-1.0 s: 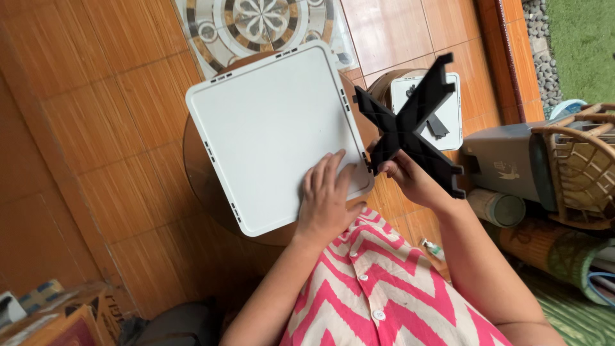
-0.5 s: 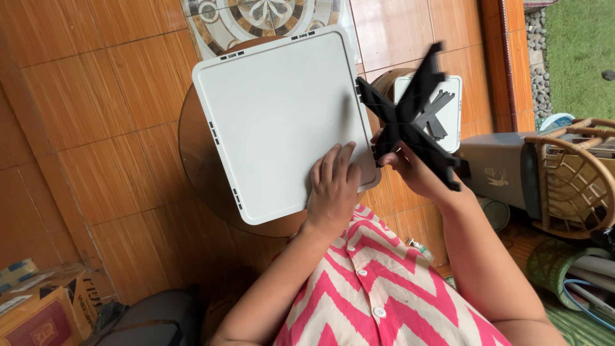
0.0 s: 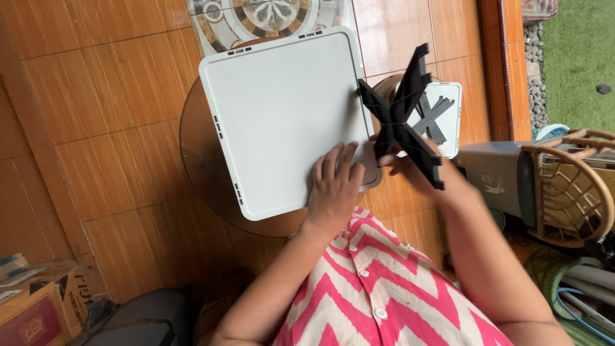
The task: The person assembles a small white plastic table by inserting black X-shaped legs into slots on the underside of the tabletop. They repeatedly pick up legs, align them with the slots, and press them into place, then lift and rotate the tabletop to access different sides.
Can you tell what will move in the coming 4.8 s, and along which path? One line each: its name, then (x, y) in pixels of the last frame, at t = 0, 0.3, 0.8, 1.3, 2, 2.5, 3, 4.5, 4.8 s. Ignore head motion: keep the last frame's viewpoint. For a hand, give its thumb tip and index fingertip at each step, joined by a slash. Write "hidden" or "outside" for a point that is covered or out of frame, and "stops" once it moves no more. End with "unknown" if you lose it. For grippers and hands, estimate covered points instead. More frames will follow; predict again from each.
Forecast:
black X-shaped plastic leg: (395, 124) (399, 115) (399, 113) (395, 110) (393, 106) (387, 123) (376, 121) stops
black X-shaped plastic leg: (429, 117) (429, 117) (429, 117) (429, 117) (429, 117) (429, 117) (429, 117) (428, 112) (468, 99)
left hand: (359, 185)/(357, 170) (364, 142)/(357, 113) (351, 123)/(348, 89) (352, 124)/(348, 88) (360, 130)/(348, 88) (360, 135)/(350, 93) (380, 152)/(382, 142) (438, 151)/(436, 145) (459, 142)/(459, 138)
right hand: (398, 144)/(388, 140) (384, 106)/(380, 75) (376, 100)/(372, 79) (374, 100)/(369, 76) (400, 135)/(397, 124) (389, 150)/(382, 133) (412, 160)/(413, 145) (433, 132)/(442, 125) (467, 125)/(480, 116)

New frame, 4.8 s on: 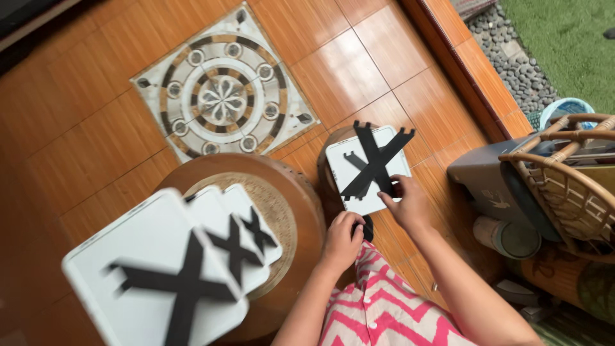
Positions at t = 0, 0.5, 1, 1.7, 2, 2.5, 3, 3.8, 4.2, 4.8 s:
black X-shaped plastic leg: (376, 163) (312, 253) outside (93, 215) (124, 202) (117, 203) (131, 212) (146, 207) (136, 206) (130, 215)
left hand: (361, 226)/(361, 221) outside outside (74, 249)/(67, 242) (86, 243)/(85, 242) (85, 236)/(83, 237) (101, 245)/(94, 238) (128, 244)/(66, 239) (95, 258)/(89, 246) (89, 251)/(88, 242)
right hand: (380, 194)/(392, 179) (312, 311)/(320, 287) outside (122, 246)/(98, 231) (133, 229)/(125, 224) (121, 229)/(116, 222) (126, 230)/(114, 222) (137, 225)/(120, 221) (138, 226)/(127, 218) (123, 229)/(105, 226)

